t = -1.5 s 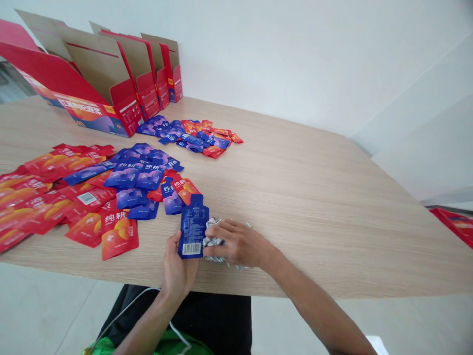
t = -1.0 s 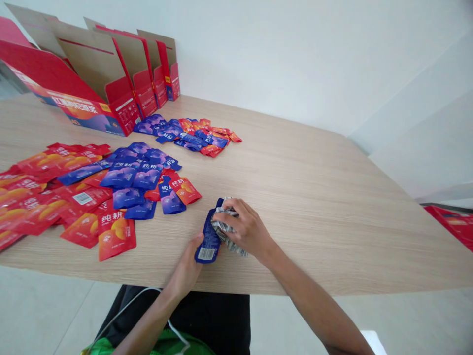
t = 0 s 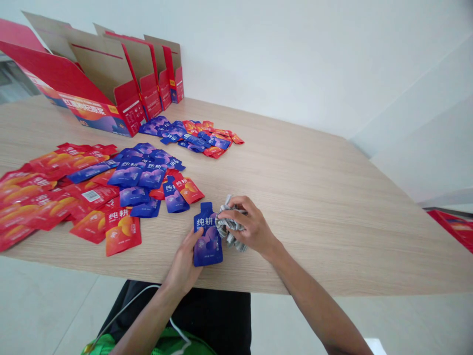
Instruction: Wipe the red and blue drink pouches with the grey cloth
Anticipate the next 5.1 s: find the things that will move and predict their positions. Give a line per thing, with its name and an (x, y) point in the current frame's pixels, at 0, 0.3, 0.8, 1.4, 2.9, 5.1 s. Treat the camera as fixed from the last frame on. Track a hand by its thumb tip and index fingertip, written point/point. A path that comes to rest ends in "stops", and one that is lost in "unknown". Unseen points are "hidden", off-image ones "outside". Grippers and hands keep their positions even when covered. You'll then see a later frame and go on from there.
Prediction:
grey striped cloth: (231, 226) (221, 243) (215, 245) (219, 236) (219, 241) (228, 234)
blue drink pouch: (207, 237) (202, 236) (205, 239) (207, 252) (201, 238) (107, 166)
left hand: (204, 230)/(208, 223) (196, 225)/(210, 218) (199, 229)/(203, 229) (203, 229)/(209, 229) (192, 230)/(198, 225) unknown
right hand: (225, 220)/(217, 219) (211, 244)/(204, 239) (206, 243)/(199, 241) (213, 234)/(204, 231) (215, 246)/(206, 244) (217, 236)/(210, 229)

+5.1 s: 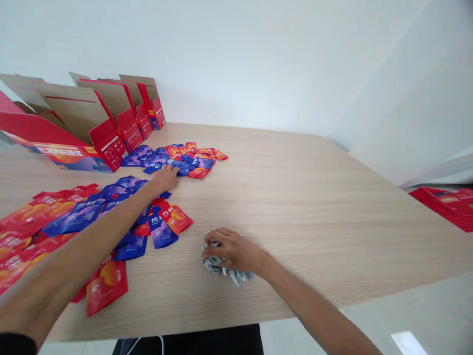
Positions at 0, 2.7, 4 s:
grey striped cloth: (222, 260) (213, 266) (209, 271)
blue drink pouch: hidden (224, 237) (202, 245)
right hand: (211, 264)/(202, 258) (212, 262)/(201, 263) (201, 281)/(198, 279)

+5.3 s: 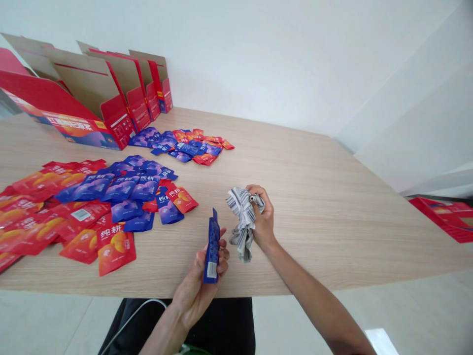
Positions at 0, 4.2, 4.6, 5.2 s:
grey striped cloth: (242, 219) (226, 229) (225, 229) (229, 224)
blue drink pouch: (213, 248) hidden (105, 183) (104, 181)
left hand: (201, 250)/(218, 231) (135, 175)/(124, 168) (108, 169)/(98, 170) (191, 159)/(187, 155)
right hand: (248, 198)/(247, 197) (221, 221)/(217, 217) (221, 223)/(217, 219) (226, 215)/(221, 210)

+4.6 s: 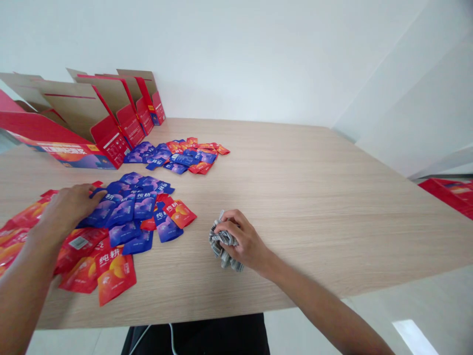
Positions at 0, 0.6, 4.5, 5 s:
grey striped cloth: (224, 244) (228, 236) (225, 252) (222, 271)
red drink pouch: (200, 168) (200, 168) hidden (196, 233)
left hand: (104, 191)/(95, 194) (186, 171)/(183, 166) unknown
right hand: (220, 237)/(214, 234) (225, 227)/(218, 223) (220, 238)/(217, 236) (210, 263)/(210, 261)

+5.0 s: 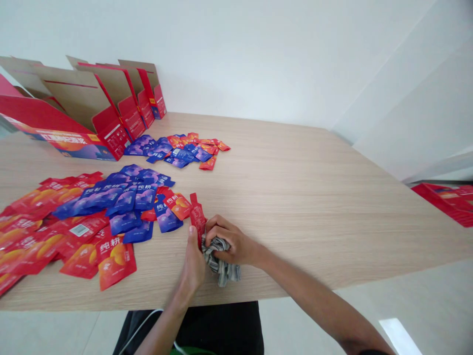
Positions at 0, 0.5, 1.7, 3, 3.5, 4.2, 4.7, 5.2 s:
grey striped cloth: (220, 259) (231, 230) (217, 251) (218, 258) (223, 243) (224, 237) (219, 259) (223, 235)
red drink pouch: (198, 221) (225, 251) (197, 239) (196, 227) (212, 248) (216, 254) (196, 231) (168, 222)
left hand: (192, 221)/(210, 222) (227, 245)/(222, 229) (184, 223)/(201, 215) (186, 219)/(205, 218) (206, 225)/(219, 225) (209, 231)/(223, 228) (192, 219)/(210, 221) (165, 208)/(160, 202)
right hand: (209, 252)/(209, 250) (225, 220)/(223, 217) (208, 258)/(207, 251) (204, 258)/(203, 251) (212, 235)/(210, 232) (214, 232)/(212, 228) (205, 260)/(203, 254) (217, 228)/(212, 225)

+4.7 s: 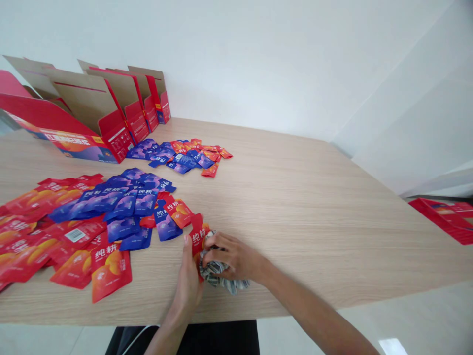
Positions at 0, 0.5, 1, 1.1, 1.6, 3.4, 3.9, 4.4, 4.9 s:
grey striped cloth: (220, 271) (225, 247) (224, 248) (224, 248) (224, 247) (225, 251) (223, 257) (224, 248) (222, 257)
red drink pouch: (198, 242) (170, 232) (115, 202) (116, 202) hidden (134, 193) stops
red drink pouch: (210, 169) (210, 169) (210, 169) (210, 169) (210, 169) hidden (213, 239) (213, 244) (213, 249)
left hand: (194, 228)/(212, 230) (166, 215)/(161, 209) (135, 185)/(115, 183) (132, 184)/(110, 180) (176, 183)/(178, 177) unknown
right hand: (205, 272)/(203, 266) (218, 238)/(214, 235) (219, 240)/(213, 236) (218, 239)/(213, 236) (219, 239)/(213, 235) (219, 238)/(213, 235) (212, 247)/(209, 244) (215, 241)/(212, 238) (210, 258)/(208, 255)

